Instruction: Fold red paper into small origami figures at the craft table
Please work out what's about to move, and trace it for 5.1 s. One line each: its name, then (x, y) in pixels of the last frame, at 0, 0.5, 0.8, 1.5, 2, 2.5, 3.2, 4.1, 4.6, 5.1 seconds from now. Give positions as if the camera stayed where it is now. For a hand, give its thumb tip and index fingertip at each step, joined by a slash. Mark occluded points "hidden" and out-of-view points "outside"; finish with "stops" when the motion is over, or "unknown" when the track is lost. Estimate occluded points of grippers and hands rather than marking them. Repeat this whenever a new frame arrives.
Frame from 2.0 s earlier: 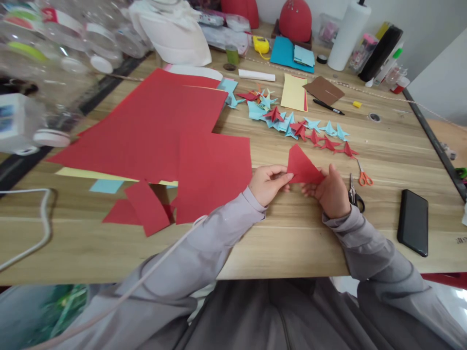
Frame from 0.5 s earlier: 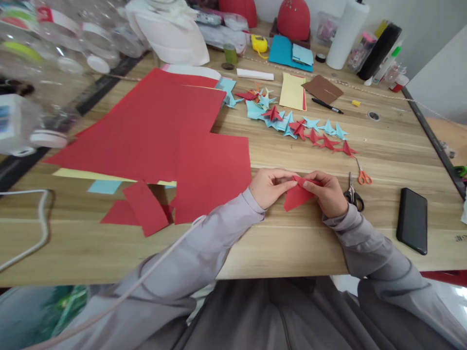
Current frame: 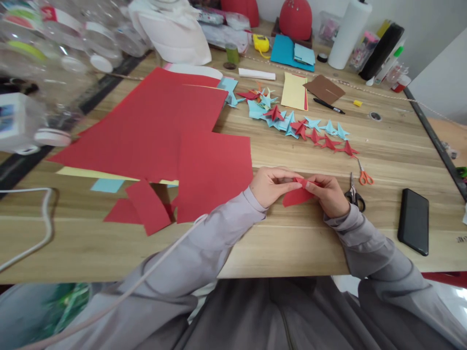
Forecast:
left hand: (304, 186)/(303, 179) (304, 188)/(304, 181) (305, 191)/(306, 184) (303, 192)/(304, 189) (304, 186)/(300, 183) stops

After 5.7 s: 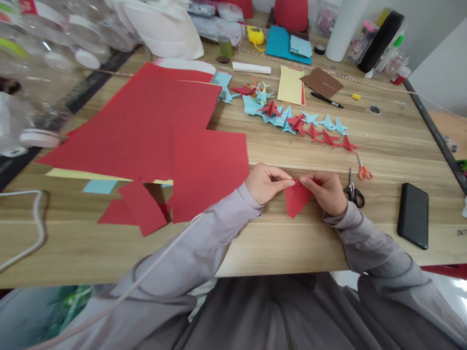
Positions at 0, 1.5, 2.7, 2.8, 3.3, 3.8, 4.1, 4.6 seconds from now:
right hand: (299, 178)/(296, 185) (297, 181)/(299, 184) (295, 185)/(299, 189) (295, 184)/(300, 188) (293, 186)/(297, 191) (297, 181)/(297, 190) (293, 185)/(295, 190) (293, 185)/(296, 187)

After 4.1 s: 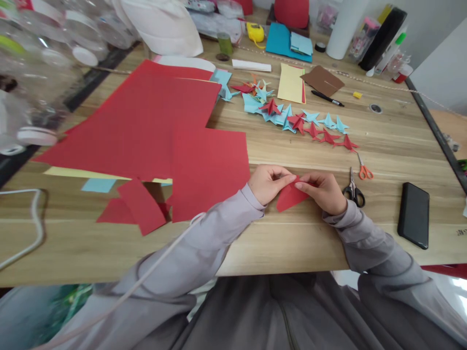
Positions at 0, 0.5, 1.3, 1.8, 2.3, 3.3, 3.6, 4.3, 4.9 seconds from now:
small folded red paper: (293, 194) (294, 195) (299, 174) (297, 174) (295, 174) (297, 174) (295, 173) (294, 170) (297, 179)
left hand: (298, 176)/(296, 181) (299, 177)/(297, 180) (298, 163)/(296, 162) (298, 161)/(297, 164) (298, 160)/(296, 164) (302, 160)/(294, 163) (298, 158)/(293, 161) (297, 161)/(292, 163) (299, 167)/(294, 168)
right hand: (294, 184)/(295, 189) (294, 184)/(296, 186) (297, 160)/(298, 161) (294, 165)/(299, 164) (295, 164)/(296, 167) (296, 163)/(297, 164) (296, 162)/(297, 164) (295, 162)/(297, 166) (292, 170)/(299, 175)

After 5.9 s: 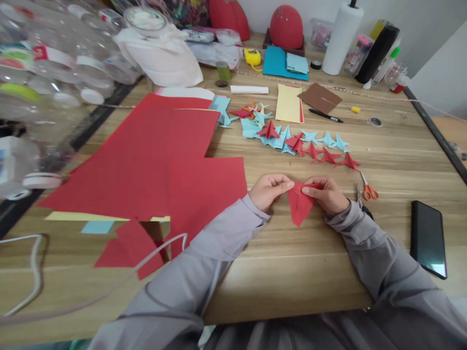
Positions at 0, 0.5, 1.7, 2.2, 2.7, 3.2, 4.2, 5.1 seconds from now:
small folded red paper: (300, 202) (310, 183) (308, 170) (304, 169) (303, 172) (302, 171) (295, 172) (286, 162)
left hand: (297, 184)/(293, 189) (302, 186)/(292, 194) (301, 178)/(297, 191) (301, 178)/(296, 191) (303, 185)/(297, 198) (302, 186)/(297, 198) (304, 191)/(297, 195) (301, 174)/(296, 183)
right hand: (301, 189)/(302, 191) (315, 169)/(309, 180) (298, 183)/(303, 179) (299, 183)/(304, 178) (297, 189)/(301, 181) (298, 188)/(302, 178) (303, 182)/(303, 177) (293, 175)/(299, 174)

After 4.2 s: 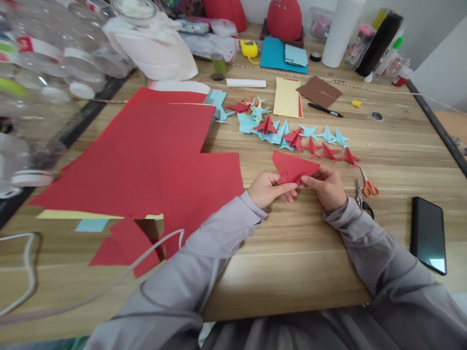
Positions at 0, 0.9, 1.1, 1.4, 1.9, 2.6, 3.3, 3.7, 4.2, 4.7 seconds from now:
small folded red paper: (293, 168) (284, 157) (287, 160) (289, 160) (289, 159) (290, 156) (292, 158) (294, 159) (294, 160) (290, 165)
left hand: (302, 187)/(296, 192) (299, 170)/(295, 180) (300, 174)/(295, 182) (302, 173)/(296, 184) (302, 172)/(294, 183) (300, 171)/(293, 179) (301, 174)/(291, 183) (299, 176)/(294, 182) (297, 179)/(294, 183) (303, 176)/(297, 187)
right hand: (301, 179)/(301, 174) (291, 171)/(298, 170) (293, 174)/(300, 175) (293, 174)/(298, 177) (298, 167)/(298, 179) (294, 165)/(299, 177) (296, 165)/(300, 179) (301, 162)/(301, 178) (301, 163)/(298, 177) (296, 165)/(299, 181)

